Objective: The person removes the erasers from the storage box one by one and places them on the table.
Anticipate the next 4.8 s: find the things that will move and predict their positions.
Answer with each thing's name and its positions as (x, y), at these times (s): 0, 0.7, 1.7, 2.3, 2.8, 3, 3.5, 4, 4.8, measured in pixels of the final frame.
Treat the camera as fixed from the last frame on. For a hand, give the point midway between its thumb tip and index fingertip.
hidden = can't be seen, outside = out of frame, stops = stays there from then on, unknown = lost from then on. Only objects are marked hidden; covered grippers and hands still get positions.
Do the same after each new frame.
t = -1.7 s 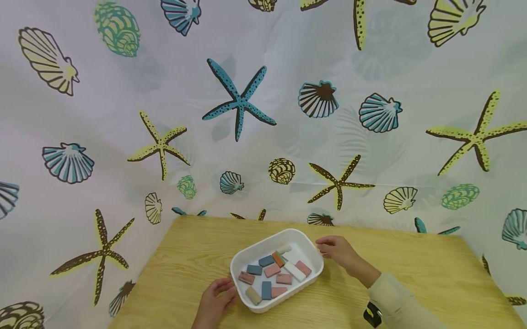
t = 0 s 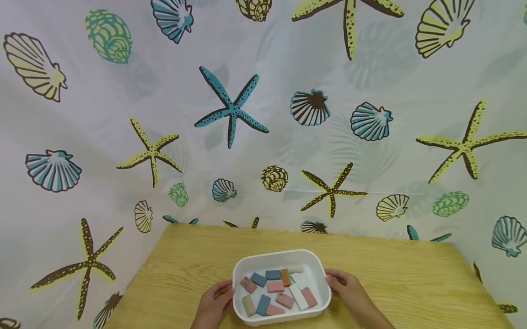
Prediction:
white plastic storage box: (282, 287) (293, 293) (300, 280) (301, 273) stops
short white eraser: (302, 281) (313, 289) (319, 278) (319, 271) stops
orange and green eraser: (286, 277) (298, 284) (305, 272) (306, 266) stops
long white eraser: (298, 296) (309, 306) (315, 293) (316, 285) stops
left hand: (237, 279) (248, 276) (258, 262) (259, 256) stops
right hand: (323, 267) (337, 281) (344, 271) (343, 264) (342, 261) (342, 261) (342, 261) (343, 261) (323, 260)

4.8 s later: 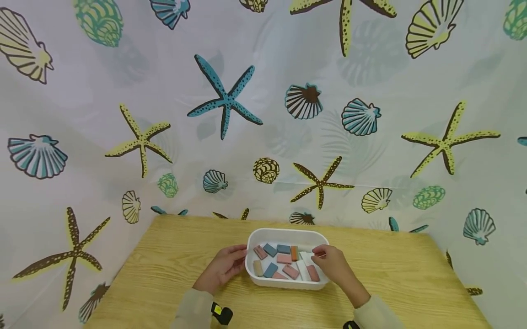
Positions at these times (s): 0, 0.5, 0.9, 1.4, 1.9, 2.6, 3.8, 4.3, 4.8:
short white eraser: (306, 258) (305, 256) (304, 256) (303, 256) (304, 255) (304, 256) (318, 311) (318, 317) (316, 313)
right hand: (312, 250) (304, 250) (303, 250) (304, 250) (303, 248) (303, 251) (317, 305) (316, 310) (315, 306)

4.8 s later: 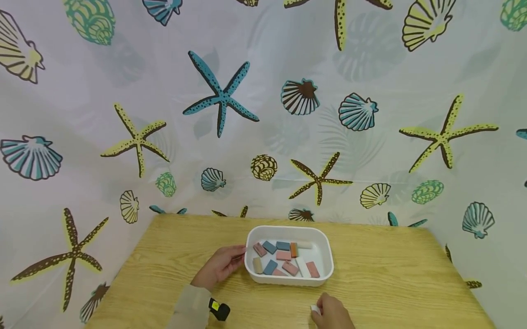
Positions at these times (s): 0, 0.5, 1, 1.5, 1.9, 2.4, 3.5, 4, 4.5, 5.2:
right hand: (314, 303) (314, 303) (315, 303) (310, 296) (312, 269) (305, 254) (294, 242) (294, 244) (293, 244) (300, 244)

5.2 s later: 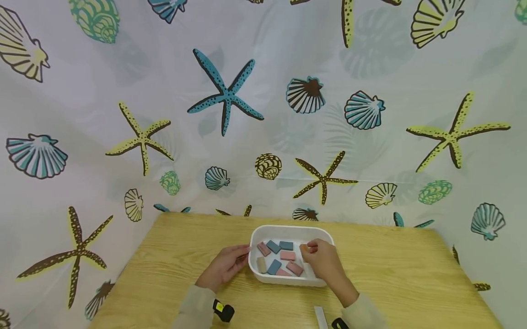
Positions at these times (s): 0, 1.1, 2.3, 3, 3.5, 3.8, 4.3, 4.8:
orange and green eraser: (306, 252) (343, 305) (333, 317) (329, 316) stops
right hand: (304, 244) (340, 295) (332, 306) (329, 305) (329, 305) (328, 304) (327, 302) (321, 268)

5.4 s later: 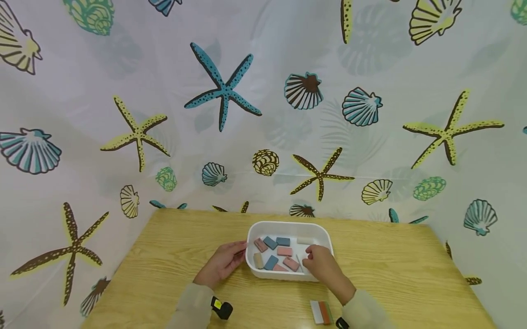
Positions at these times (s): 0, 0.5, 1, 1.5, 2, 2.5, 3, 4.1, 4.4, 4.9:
long white eraser: (302, 262) (302, 262) (303, 262) (300, 264) (298, 262) (297, 255) (299, 255) (322, 288) (335, 304) (344, 313)
right hand: (306, 253) (304, 251) (306, 251) (299, 255) (297, 257) (298, 253) (298, 249) (320, 277) (332, 291) (341, 303)

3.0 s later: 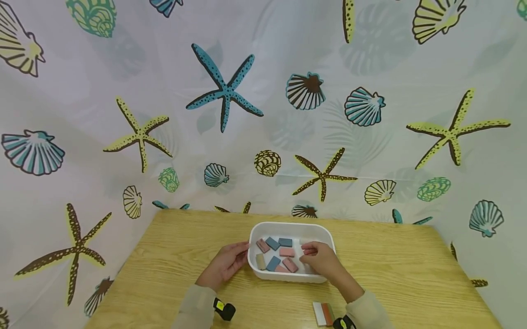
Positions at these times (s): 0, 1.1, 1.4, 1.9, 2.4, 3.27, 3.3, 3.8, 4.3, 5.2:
long white eraser: (301, 256) (325, 289) (338, 306) (347, 315) (340, 314) (337, 315) (337, 315) (337, 315) (337, 315) hidden
right hand: (300, 250) (323, 278) (335, 292) (343, 304) (336, 304) (335, 297) (335, 295) (329, 276) (312, 254) (292, 253)

